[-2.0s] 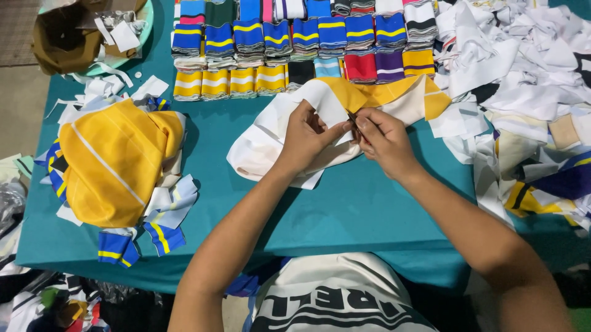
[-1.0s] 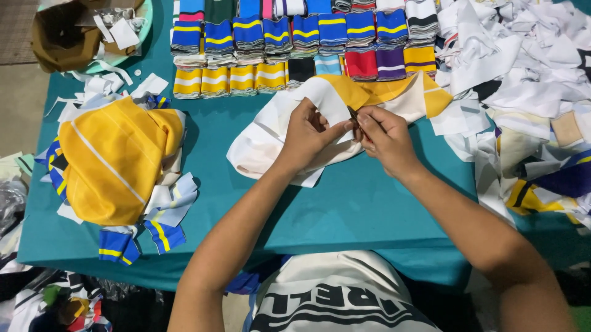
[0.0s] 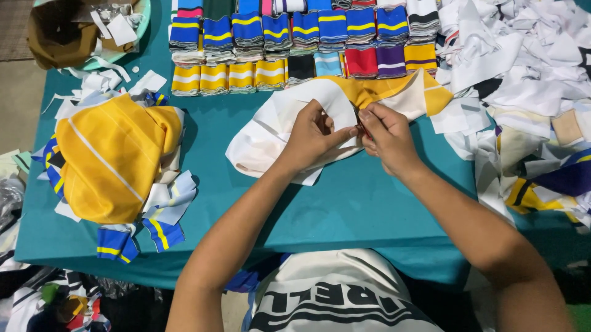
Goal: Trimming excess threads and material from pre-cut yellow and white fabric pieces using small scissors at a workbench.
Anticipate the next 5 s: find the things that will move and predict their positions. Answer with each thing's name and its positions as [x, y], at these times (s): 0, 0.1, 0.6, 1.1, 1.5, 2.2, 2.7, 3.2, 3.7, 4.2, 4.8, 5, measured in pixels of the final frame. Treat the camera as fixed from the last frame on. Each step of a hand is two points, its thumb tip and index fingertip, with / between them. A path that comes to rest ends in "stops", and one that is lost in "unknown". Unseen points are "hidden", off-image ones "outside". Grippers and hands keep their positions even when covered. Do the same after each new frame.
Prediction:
yellow fabric piece with white edging: [344, 104] [343, 104] [343, 103] [346, 112] [333, 116] [357, 94] [363, 92] stops
small red-handled thread snips: [362, 128] [362, 128] [362, 127] [378, 114] [388, 98] [425, 78] [359, 115] [350, 121] [349, 121] [352, 123] stops
left hand: [348, 131]/[336, 119] [348, 131]/[336, 119] [347, 128]/[335, 113] [336, 115]/[335, 107] [298, 119]/[311, 92] [341, 114]/[322, 124] [328, 103]/[314, 84] [334, 109]/[322, 86] [333, 114]/[322, 90] [342, 120]/[329, 91] stops
right hand: [362, 111]/[359, 129] [361, 110]/[360, 129] [362, 109]/[359, 129] [359, 117]/[364, 86] [389, 107]/[380, 88] [406, 92]/[408, 69] [350, 106]/[342, 108] [352, 104]/[348, 137] [352, 105]/[347, 137] [354, 107]/[349, 130] stops

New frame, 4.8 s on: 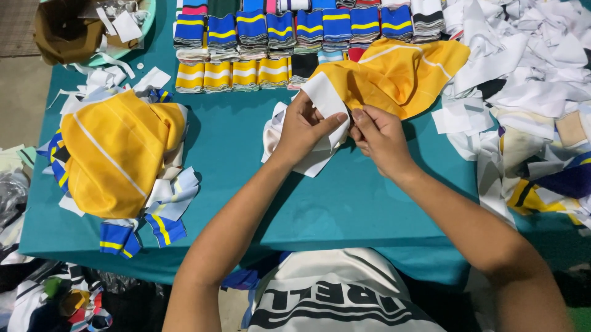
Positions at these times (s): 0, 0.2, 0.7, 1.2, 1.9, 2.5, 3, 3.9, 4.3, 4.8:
left hand: [344, 120]/[331, 91] [346, 123]/[335, 93] [344, 126]/[335, 98] [344, 129]/[338, 103] [343, 127]/[337, 103] [351, 131]/[345, 109] [349, 132]/[344, 106] [350, 131]/[344, 105] [354, 135]/[350, 111] [355, 134]/[352, 113]

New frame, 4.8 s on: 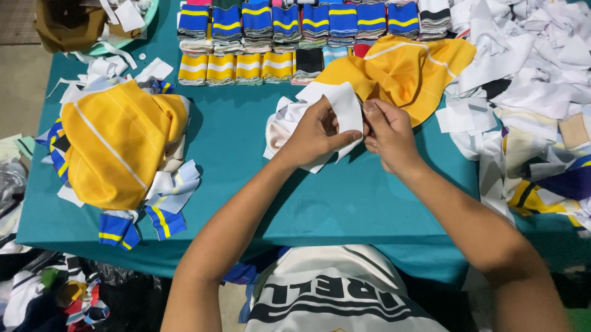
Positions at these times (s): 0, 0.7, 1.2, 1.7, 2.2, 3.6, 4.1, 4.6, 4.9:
yellow fabric piece with white edging: [371, 89] [372, 89] [367, 91] [348, 80] [387, 97] [384, 84] stops
small red-handled thread snips: [367, 124] [366, 129] [401, 96] hidden hidden [379, 115] [378, 107] [358, 118] [359, 118]
left hand: [361, 131]/[358, 109] [354, 130]/[348, 102] [331, 90]/[328, 103] [302, 73]/[291, 88] [355, 99]/[355, 80] [344, 108]/[340, 107] [343, 111]/[337, 96] [343, 118]/[340, 98] [346, 124]/[342, 102]
right hand: [366, 100]/[362, 126] [360, 106]/[357, 128] [385, 117]/[396, 84] [434, 82]/[427, 69] [500, 78]/[488, 61] [370, 124]/[372, 101] [370, 112]/[363, 103] [365, 106]/[357, 134] [364, 103]/[357, 134]

